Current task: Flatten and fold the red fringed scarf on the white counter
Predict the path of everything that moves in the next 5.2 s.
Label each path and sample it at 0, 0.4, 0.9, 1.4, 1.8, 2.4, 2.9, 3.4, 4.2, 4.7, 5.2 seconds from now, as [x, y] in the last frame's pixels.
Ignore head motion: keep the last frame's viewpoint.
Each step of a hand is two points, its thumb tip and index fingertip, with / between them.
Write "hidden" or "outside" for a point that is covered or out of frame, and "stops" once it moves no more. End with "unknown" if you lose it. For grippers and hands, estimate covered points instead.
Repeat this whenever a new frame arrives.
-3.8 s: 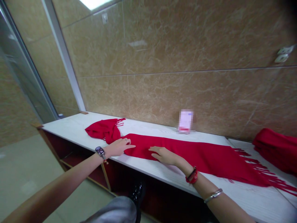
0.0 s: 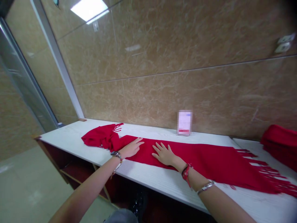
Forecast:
red fringed scarf: [148, 150] [155, 151] [160, 151] [156, 146] [164, 152] [172, 153] [149, 147] [148, 146] [165, 154] [151, 150] [152, 147]
left hand: [140, 148]/[145, 144] [145, 149]/[145, 142] [153, 149]/[154, 142] [154, 154]/[153, 147] [153, 153]/[153, 145] [165, 148]/[165, 141] unknown
right hand: [152, 154]/[153, 146] [166, 150]/[166, 144] [169, 148]/[168, 142] [155, 154]/[158, 145] [187, 161]/[183, 153] [196, 151]/[196, 144] [219, 153]/[215, 147] [207, 153]/[204, 143] [211, 162]/[208, 152] [161, 165]/[159, 163] [157, 162]/[155, 162]

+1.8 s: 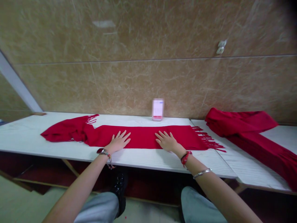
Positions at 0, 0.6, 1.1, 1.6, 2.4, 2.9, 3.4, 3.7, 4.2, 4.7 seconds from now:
red fringed scarf: [139, 137] [146, 136] [126, 135] [125, 134] [141, 139] [128, 137] [128, 134] [128, 135] [127, 134] [131, 133]
left hand: [130, 140]/[130, 133] [141, 133]/[140, 128] unknown
right hand: [157, 141]/[155, 135] [164, 132]/[165, 127] [180, 131]/[178, 128] [171, 132]/[170, 125] [174, 138]/[172, 131] [136, 148]/[135, 147] [132, 146]/[131, 146] [132, 145]/[129, 146] [130, 143]/[129, 144] [132, 145]/[131, 146]

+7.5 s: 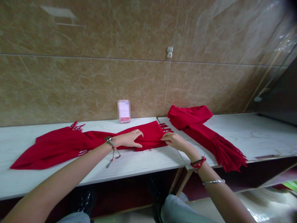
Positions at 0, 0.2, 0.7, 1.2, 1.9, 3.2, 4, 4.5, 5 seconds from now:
red fringed scarf: [116, 136] [105, 135] [109, 139] [108, 140] [109, 141] [109, 143] [109, 144] [111, 143] [113, 143]
left hand: [141, 147]/[144, 139] [139, 142]/[142, 139] [133, 151]/[136, 145] [131, 145]/[135, 144] [130, 146]/[136, 147] [139, 159]/[146, 149] [139, 165]/[145, 149] [139, 166]/[145, 149] unknown
right hand: [166, 141]/[159, 141] [165, 141]/[159, 142] [165, 142]/[159, 142] [164, 142]/[159, 142] [165, 143]/[164, 146] [139, 127]/[138, 127] [139, 125]/[138, 126] [139, 125]/[137, 124] [143, 132]/[140, 127]

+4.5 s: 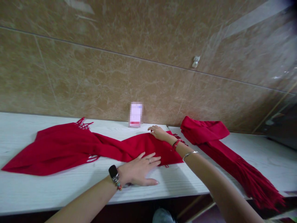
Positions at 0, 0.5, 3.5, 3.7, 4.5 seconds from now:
right hand: [152, 132]/[148, 130] [156, 140]/[152, 134] [132, 153]/[130, 147] [133, 151]/[130, 148] [132, 152]/[128, 145]

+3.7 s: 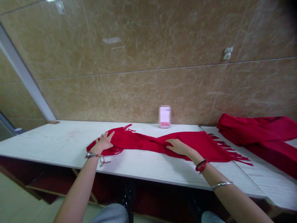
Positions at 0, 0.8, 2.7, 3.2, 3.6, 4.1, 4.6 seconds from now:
red fringed scarf: [155, 144] [155, 145] [154, 148] [155, 152] [156, 155] [145, 149] [139, 148]
right hand: [167, 145]/[163, 143] [166, 146]/[162, 140] [162, 157]/[157, 152] [152, 140]/[151, 132] [152, 145]/[150, 138] [155, 143]/[154, 137] [147, 152]/[142, 147]

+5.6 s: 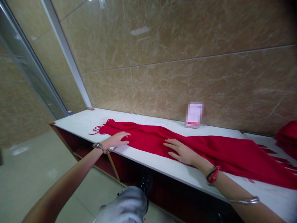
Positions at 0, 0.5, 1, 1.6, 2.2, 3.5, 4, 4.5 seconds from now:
red fringed scarf: [160, 140] [162, 140] [159, 140] [166, 143] [165, 147] [168, 143] [167, 141] [170, 143]
left hand: [128, 139]/[130, 133] [116, 127]/[120, 125] [98, 131]/[98, 133] [130, 126]/[133, 123] [130, 126]/[134, 126] [115, 137]/[118, 132] [113, 123]/[118, 116] unknown
right hand: [169, 153]/[163, 145] [169, 154]/[164, 147] [169, 154]/[163, 149] [174, 133]/[171, 133] [173, 141]/[166, 135] [176, 151]/[174, 153] [180, 150]/[176, 148] [179, 150]/[174, 149]

